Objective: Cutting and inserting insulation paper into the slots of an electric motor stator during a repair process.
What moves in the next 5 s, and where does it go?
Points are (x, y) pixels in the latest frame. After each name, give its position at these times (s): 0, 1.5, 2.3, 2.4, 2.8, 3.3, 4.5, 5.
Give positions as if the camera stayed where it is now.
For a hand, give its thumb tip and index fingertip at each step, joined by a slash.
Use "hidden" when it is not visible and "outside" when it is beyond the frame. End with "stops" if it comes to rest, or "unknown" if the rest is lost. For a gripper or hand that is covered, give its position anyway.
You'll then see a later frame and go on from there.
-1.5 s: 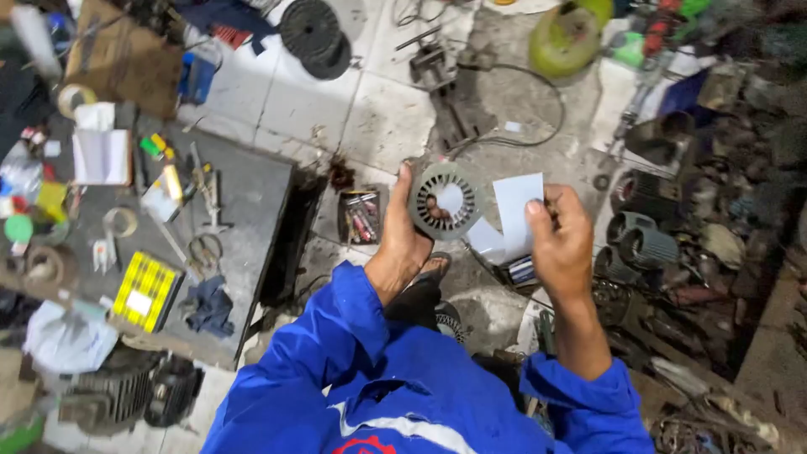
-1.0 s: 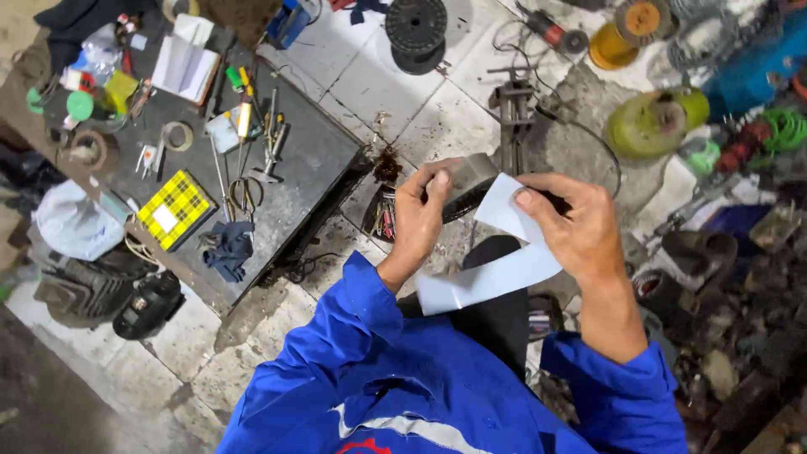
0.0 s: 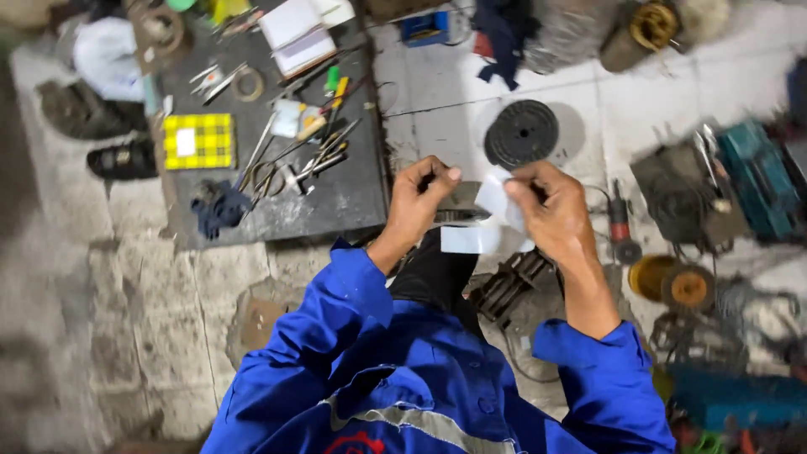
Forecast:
steel motor stator core: (462, 202) (346, 153) (352, 166) stops
long white insulation paper strip: (494, 217) (376, 100) (380, 129) (380, 128) (380, 127) (373, 144) (397, 157) (369, 186)
long thin metal tongs: hidden (330, 150) (330, 150) (330, 150) (330, 150) (330, 150) (330, 150) (319, 165)
left hand: (455, 168)/(453, 185) (325, 163)/(332, 159) (349, 180)/(348, 175) (350, 182)/(349, 175) (416, 239)/(413, 240) (464, 248)/(467, 245) (414, 169)/(388, 180) (358, 202)/(353, 198)
right hand: (508, 182)/(510, 175) (358, 99)/(352, 102) (368, 134)/(365, 140) (367, 132)/(365, 139) (368, 131)/(366, 139) (364, 144)/(356, 146) (389, 155)/(387, 152) (343, 157)/(331, 157)

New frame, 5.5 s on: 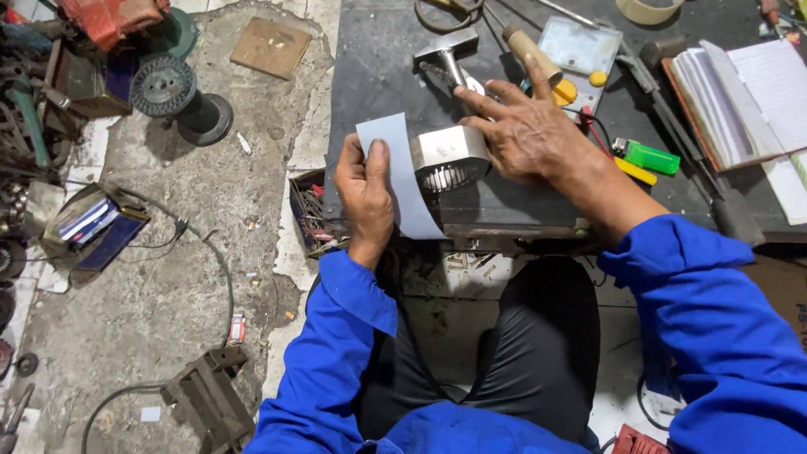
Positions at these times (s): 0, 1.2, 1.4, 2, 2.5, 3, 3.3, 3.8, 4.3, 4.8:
long white insulation paper strip: (398, 177) (405, 190) (399, 187) (495, 298) (504, 301) (473, 264) (473, 250) (399, 266) (356, 188) (353, 185)
large metal scissors: (448, 11) hidden hidden (547, 272) (534, 265) (537, 177) (538, 176) (560, 190) stops
steel hammer: (453, 66) (469, 80) stops
yellow and black pliers: (473, 88) (517, 113) stops
left hand: (376, 145)/(384, 150) (386, 163)/(390, 164) (371, 160)/(384, 161) (504, 261)/(502, 256) (500, 267)/(509, 269) (459, 241)/(463, 222) (460, 235)/(457, 231) (376, 217)/(362, 244) (339, 184)/(341, 194) (334, 181)/(341, 191)
right hand: (479, 148)/(463, 122) outside (528, 71)/(538, 68) (508, 307)/(524, 294) (510, 295)/(532, 280) (546, 208)/(565, 193) (550, 197)/(554, 182) (479, 287)/(474, 289) (442, 297)/(445, 297) (424, 297)/(424, 291)

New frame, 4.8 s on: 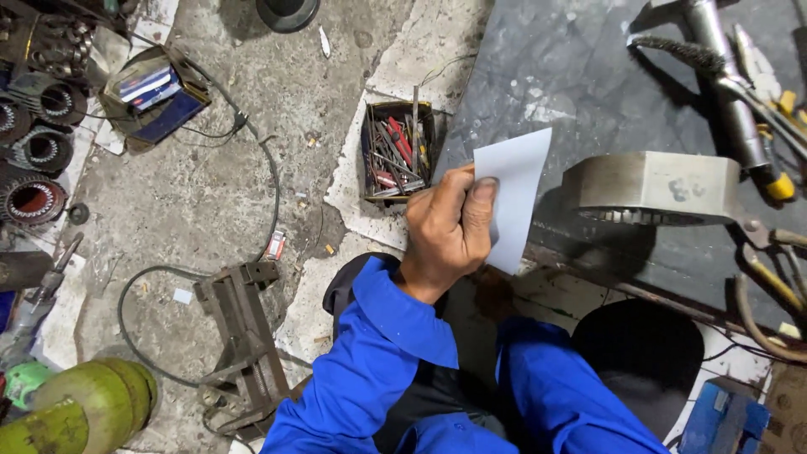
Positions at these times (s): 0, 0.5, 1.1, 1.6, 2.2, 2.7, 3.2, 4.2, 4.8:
long white insulation paper strip: (511, 195) (511, 236) (627, 417) (599, 368) (660, 362) (677, 335) (555, 215) (561, 287) (626, 369)
small scrap of old slot insulation: hidden (495, 303) (668, 367) (622, 371) hidden hidden hidden hidden hidden
small scrap of old slot insulation: hidden hidden hidden hidden hidden hidden hidden (579, 329) (671, 400)
left hand: (488, 184)/(485, 194) (480, 208)/(482, 207) (638, 389)/(632, 343) (632, 386)/(621, 354) (679, 358)/(666, 352) (692, 332)/(684, 299) (564, 221)/(554, 190) (566, 280)/(582, 228) (696, 411)/(700, 362)
right hand: (475, 280)/(476, 273) (487, 319)/(492, 311) (662, 385)/(689, 375) (620, 387)/(644, 373) (678, 408)/(679, 399) (615, 344)/(603, 328) (536, 277)/(531, 272) (583, 329)/(575, 318) (680, 402)/(669, 370)

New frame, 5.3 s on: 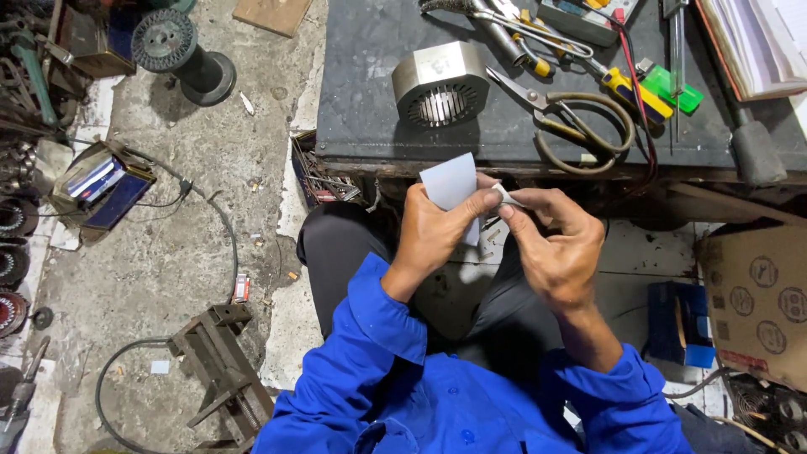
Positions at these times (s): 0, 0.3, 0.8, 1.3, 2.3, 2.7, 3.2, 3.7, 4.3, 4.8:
long white insulation paper strip: (450, 185) (449, 185) (448, 190) (430, 191) (436, 182) (436, 186) (446, 191) (447, 188) (450, 194) (455, 195)
large metal scissors: (564, 120) (564, 120) (564, 120) (550, 114) (522, 253) (528, 259) (516, 249) (516, 249) (519, 244) (555, 210)
small scrap of old slot insulation: (504, 195) (501, 192) (499, 189) (463, 176) (480, 182) (480, 184) (486, 190) (484, 191) (488, 201) (510, 198)
left hand: (505, 197)/(496, 182) (508, 197)/(503, 179) (499, 191)/(498, 181) (465, 176)/(460, 165) (480, 184)/(467, 166) (478, 186)/(462, 177) (484, 192)/(468, 184) (484, 192)/(468, 185) (493, 204)/(481, 182) (512, 204)/(510, 182)
right hand: (501, 204)/(506, 194) (509, 200)/(506, 184) (505, 205)/(505, 195) (580, 143)/(580, 114) (502, 288)/(518, 283) (517, 282)/(508, 269) (492, 269)/(522, 276) (495, 265)/(527, 280) (498, 260)/(525, 273) (503, 215)/(514, 207)

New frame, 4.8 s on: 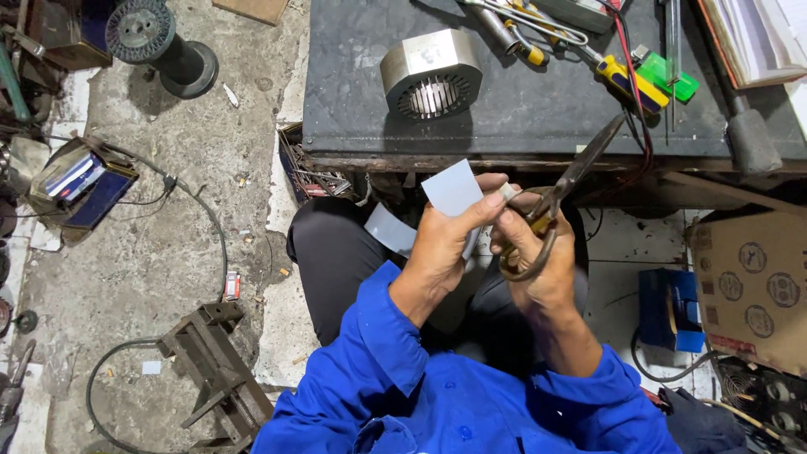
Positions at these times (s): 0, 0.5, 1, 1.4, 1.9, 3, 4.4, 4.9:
long white insulation paper strip: (450, 190) (469, 190) (435, 176) (421, 180) (423, 183) (430, 187) (481, 152) (523, 143)
large metal scissors: (552, 204) (550, 209) (561, 203) (497, 246) (499, 242) (543, 101) stops
small scrap of old slot insulation: (507, 193) (508, 214) (493, 188) (478, 183) (479, 185) (481, 189) hidden hidden
left hand: (509, 200)/(506, 176) (512, 223)/(506, 198) (493, 189)/(488, 179) (477, 184)/(471, 175) (479, 186)/(472, 177) (485, 192)/(482, 174) (348, 134)/(350, 95) (402, 153)/(396, 130)
right hand: (499, 210)/(510, 201) (513, 226)/(518, 209) (525, 215)/(528, 211) (477, 258)/(500, 270) (479, 262)/(509, 281) (486, 192)/(491, 179) (607, 175)/(612, 174) unknown

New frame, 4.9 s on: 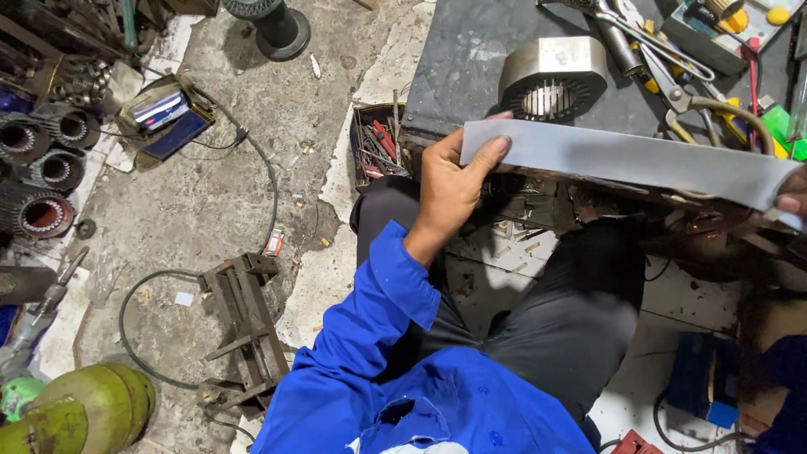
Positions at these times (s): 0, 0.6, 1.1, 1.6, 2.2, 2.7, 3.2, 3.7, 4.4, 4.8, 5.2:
long white insulation paper strip: (630, 156) (637, 125) (639, 131) (650, 147) (654, 157) (652, 146) (667, 151) (673, 149) (685, 129) (684, 130) (675, 119)
small scrap of old slot insulation: hidden (605, 186) (525, 217) (516, 179) (515, 191) (517, 184) (523, 185) (529, 186) (539, 182) (539, 182) (533, 170)
left hand: (503, 142)/(501, 119) (488, 160)/(486, 135) (482, 160)/(494, 141) (495, 178)/(505, 164) (506, 178)/(512, 175) (504, 179)/(511, 169) (512, 179)/(522, 172) (514, 176)/(526, 165) (529, 180)/(539, 164) (536, 182)/(543, 161) (527, 165)/(531, 153)

